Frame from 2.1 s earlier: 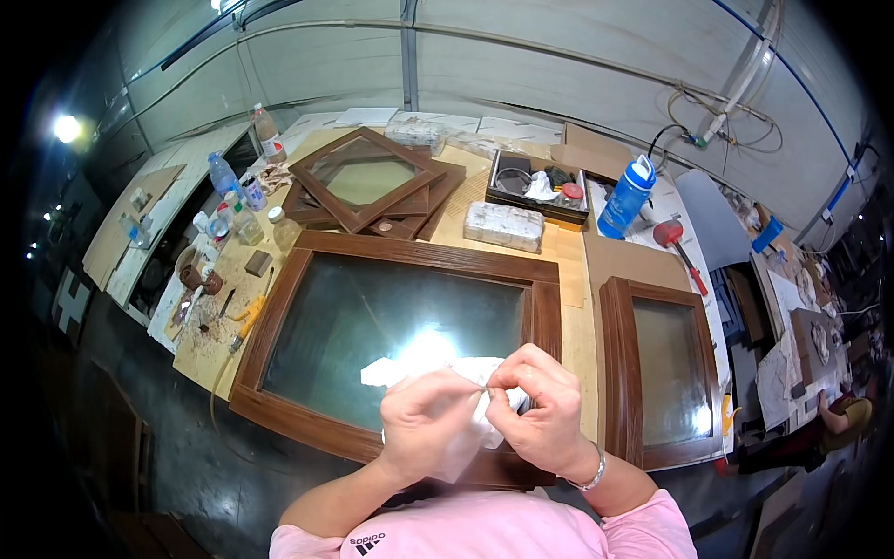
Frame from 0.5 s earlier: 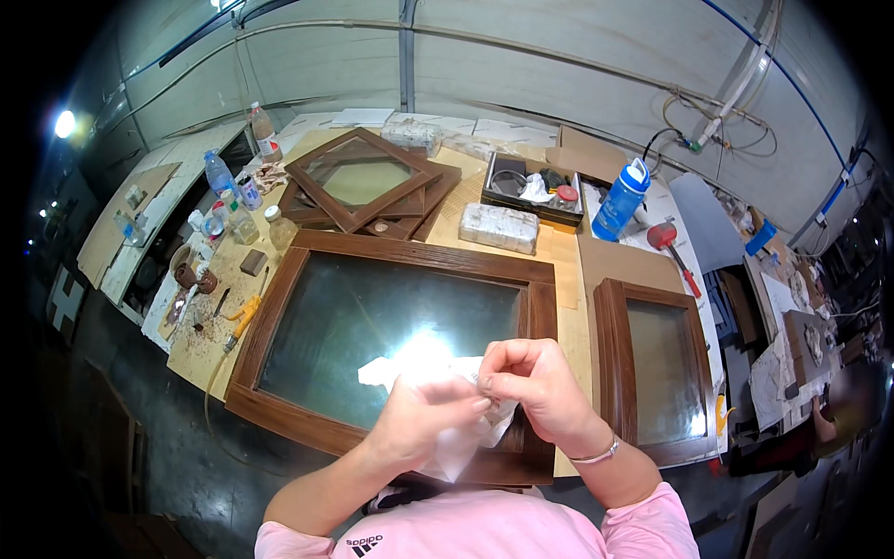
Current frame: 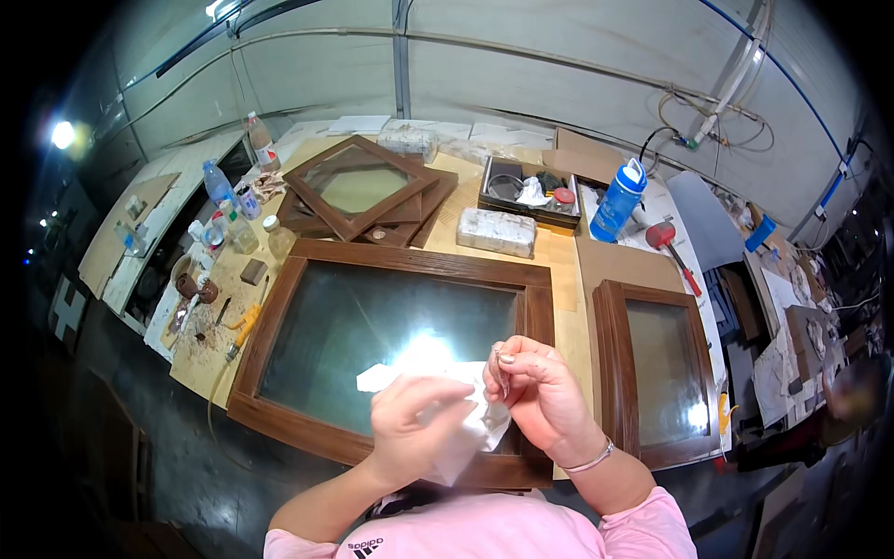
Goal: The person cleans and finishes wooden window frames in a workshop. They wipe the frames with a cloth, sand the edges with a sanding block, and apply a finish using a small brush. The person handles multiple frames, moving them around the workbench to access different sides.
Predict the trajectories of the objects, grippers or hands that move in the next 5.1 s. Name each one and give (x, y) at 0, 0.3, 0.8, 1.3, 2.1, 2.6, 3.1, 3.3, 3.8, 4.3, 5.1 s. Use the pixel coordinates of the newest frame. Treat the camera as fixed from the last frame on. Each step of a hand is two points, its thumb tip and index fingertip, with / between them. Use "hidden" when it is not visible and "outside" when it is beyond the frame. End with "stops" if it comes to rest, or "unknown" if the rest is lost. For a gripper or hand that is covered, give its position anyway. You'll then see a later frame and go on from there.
clear sticker backing strip: (499, 375) (496, 379) (505, 373) (495, 383) (512, 368) (467, 393) (464, 386) (464, 385) (465, 381) (466, 383) (485, 378)
left hand: (471, 405)/(468, 390) (471, 401)/(489, 380) (470, 385)/(471, 378) (489, 400)/(490, 397) (490, 422)/(493, 415) (450, 379)/(448, 378) (454, 388)/(452, 383) (452, 391)/(453, 386) (456, 387)/(454, 382) (455, 391)/(452, 384) (443, 389)/(436, 385)
right hand: (505, 357)/(507, 367) (503, 362)/(500, 369) (507, 365)/(511, 374) (493, 377)/(499, 382) (520, 370)/(498, 350) (475, 396)/(476, 387) (471, 389)/(470, 379) (470, 388)/(470, 378) (471, 382)/(473, 377) (468, 384)/(474, 378) (482, 382)/(485, 373)

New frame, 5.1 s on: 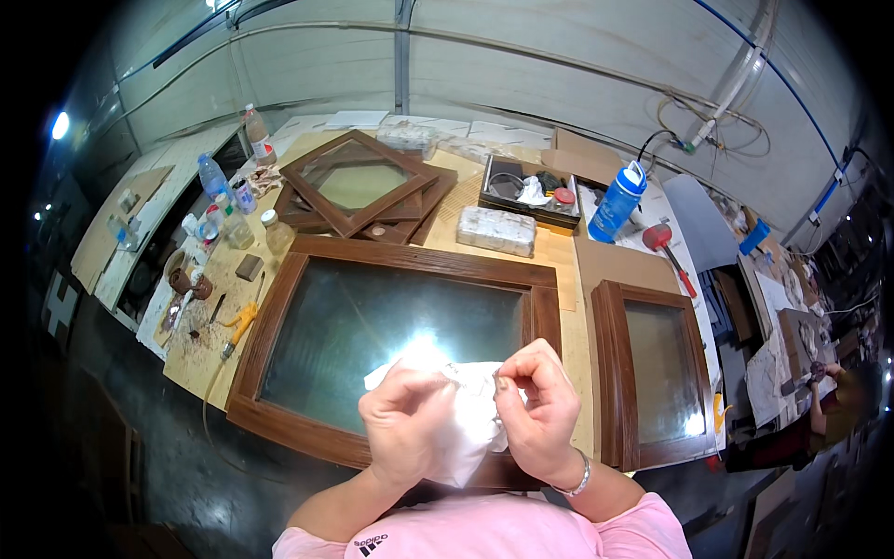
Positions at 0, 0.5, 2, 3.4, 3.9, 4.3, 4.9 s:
clear sticker backing strip: (497, 380) (472, 392) (471, 403) (476, 403) (489, 400) (465, 402) (469, 402)
left hand: (455, 392)/(449, 388) (464, 396)/(458, 390) (454, 403)/(451, 399) (464, 409)/(458, 403) (451, 402)/(447, 399) (453, 404)/(449, 400) (453, 408)/(455, 402)
right hand: (494, 384)/(498, 375) (477, 395)/(483, 385) (482, 404)/(480, 395) (485, 402)/(485, 400) (490, 398)/(489, 396) (471, 405)/(472, 399) (478, 405)/(473, 398)

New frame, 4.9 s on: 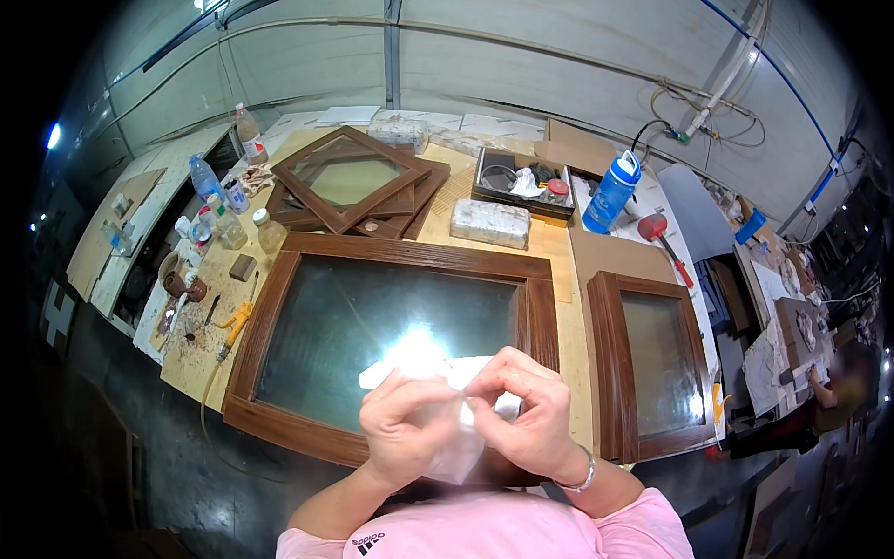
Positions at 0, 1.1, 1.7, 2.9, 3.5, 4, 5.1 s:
small clear sticker: hidden hidden hidden hidden hidden (450, 379) (460, 400)
clear sticker backing strip: (465, 397) (468, 399) (468, 400) (462, 391) (495, 386) (495, 384) (482, 403)
left hand: (449, 404)/(452, 398) (459, 406)/(452, 401) (459, 409)/(451, 407) (445, 389)/(441, 389) (457, 403)/(460, 392) (418, 383)/(413, 371) (427, 395)/(445, 386)
right hand: (474, 401)/(469, 393) (475, 400)/(474, 398) (475, 400)/(474, 400) (467, 393)/(460, 387) (497, 380)/(494, 382) (508, 380)/(502, 382) (486, 397)/(480, 400)

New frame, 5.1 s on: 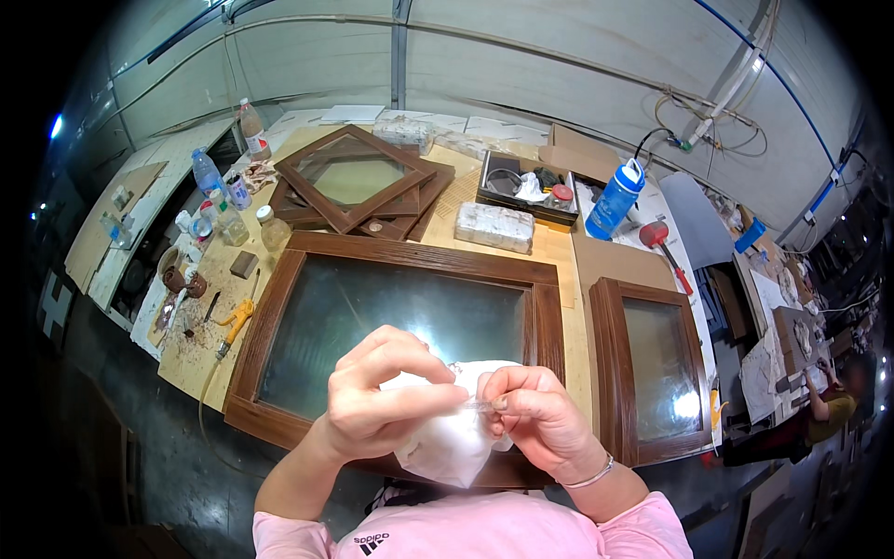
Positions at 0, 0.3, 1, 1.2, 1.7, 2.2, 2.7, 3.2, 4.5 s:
small clear sticker: (472, 405) (466, 411) (342, 346) (303, 341) (306, 291) (311, 284) (309, 284) (310, 283) hidden
clear sticker backing strip: (493, 408) (490, 410) (462, 427) (495, 421) (507, 417) (510, 419) (509, 419) (508, 420) (501, 423)
left hand: (440, 400)/(461, 392) (450, 409)/(447, 395) (331, 339)/(317, 341) (293, 328)/(283, 331) (304, 284)/(298, 279) (312, 267)/(308, 264) (310, 271)/(307, 264) (312, 269)/(304, 260) (310, 299)/(308, 272)
right hand: (497, 403)/(491, 405) (493, 405)/(487, 408) (461, 425)/(452, 424) (496, 417)/(492, 414) (509, 415)/(508, 415) (510, 416)/(510, 418) (508, 416)/(509, 416) (507, 416)/(507, 418) (499, 420)/(500, 421)

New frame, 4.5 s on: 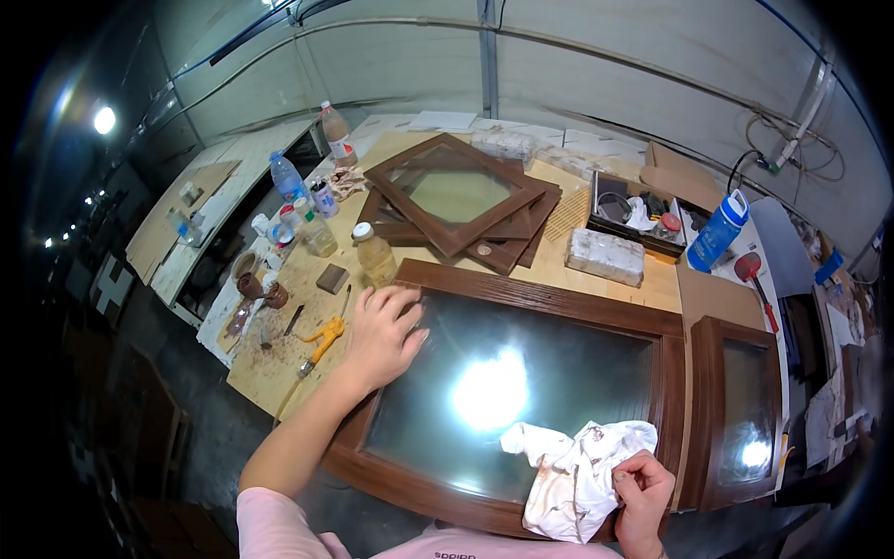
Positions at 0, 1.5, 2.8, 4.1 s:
white cloth rag: (580, 471) (580, 471) (580, 471) (743, 451)
wooden frame with glass pane: (522, 395) (522, 395) (728, 415) (735, 410)
left hand: (423, 336)/(421, 305) (351, 471)/(357, 473) (644, 408)/(644, 415) (728, 469)/(750, 440)
right hand: (616, 474)/(617, 476) (678, 412)/(689, 399) (761, 475)/(765, 470) (753, 479)/(749, 492)

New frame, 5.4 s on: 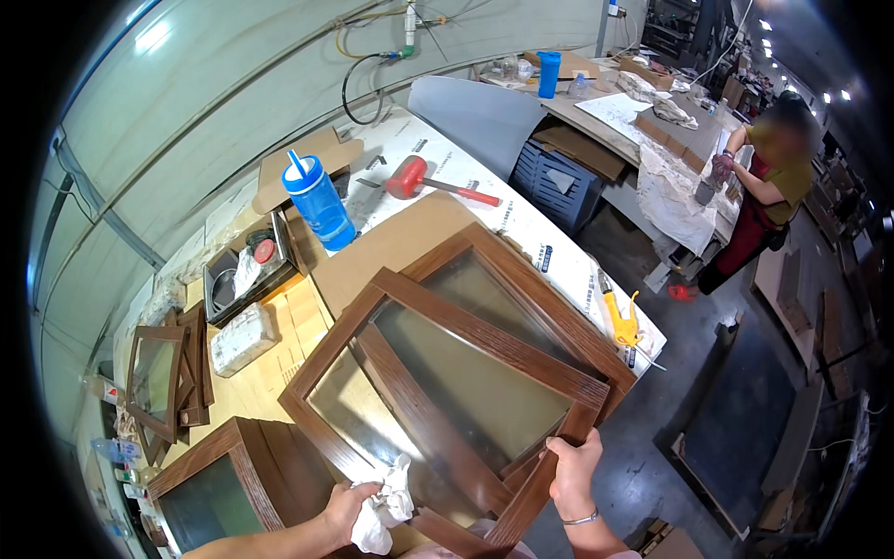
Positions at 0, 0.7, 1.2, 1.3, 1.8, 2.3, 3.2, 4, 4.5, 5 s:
white cloth rag: (383, 509) (397, 510) (418, 514) (421, 514) (431, 470) (431, 460) (321, 484) (453, 471) (366, 460) (352, 458)
wooden frame with glass pane: (440, 408) (445, 404) (451, 400) (450, 399) (474, 369) (485, 365) (484, 360) (479, 370) stops
left hand: (378, 487)/(380, 488) (387, 488)/(386, 489) (399, 490)/(398, 488) (400, 488)/(398, 485) (413, 440)/(401, 437) (419, 432)/(404, 427) (300, 489)/(299, 479) (446, 470)/(427, 456) (352, 469)/(369, 459) (337, 475)/(345, 465)
right hand: (551, 438)/(570, 423) (559, 439)/(575, 425) (572, 437)/(585, 425) (575, 436)/(587, 425) (592, 424)/(605, 409) (597, 423)/(608, 427) (588, 347)/(610, 341) (589, 369)/(605, 348) (646, 371)/(642, 367) (638, 403)/(635, 406)

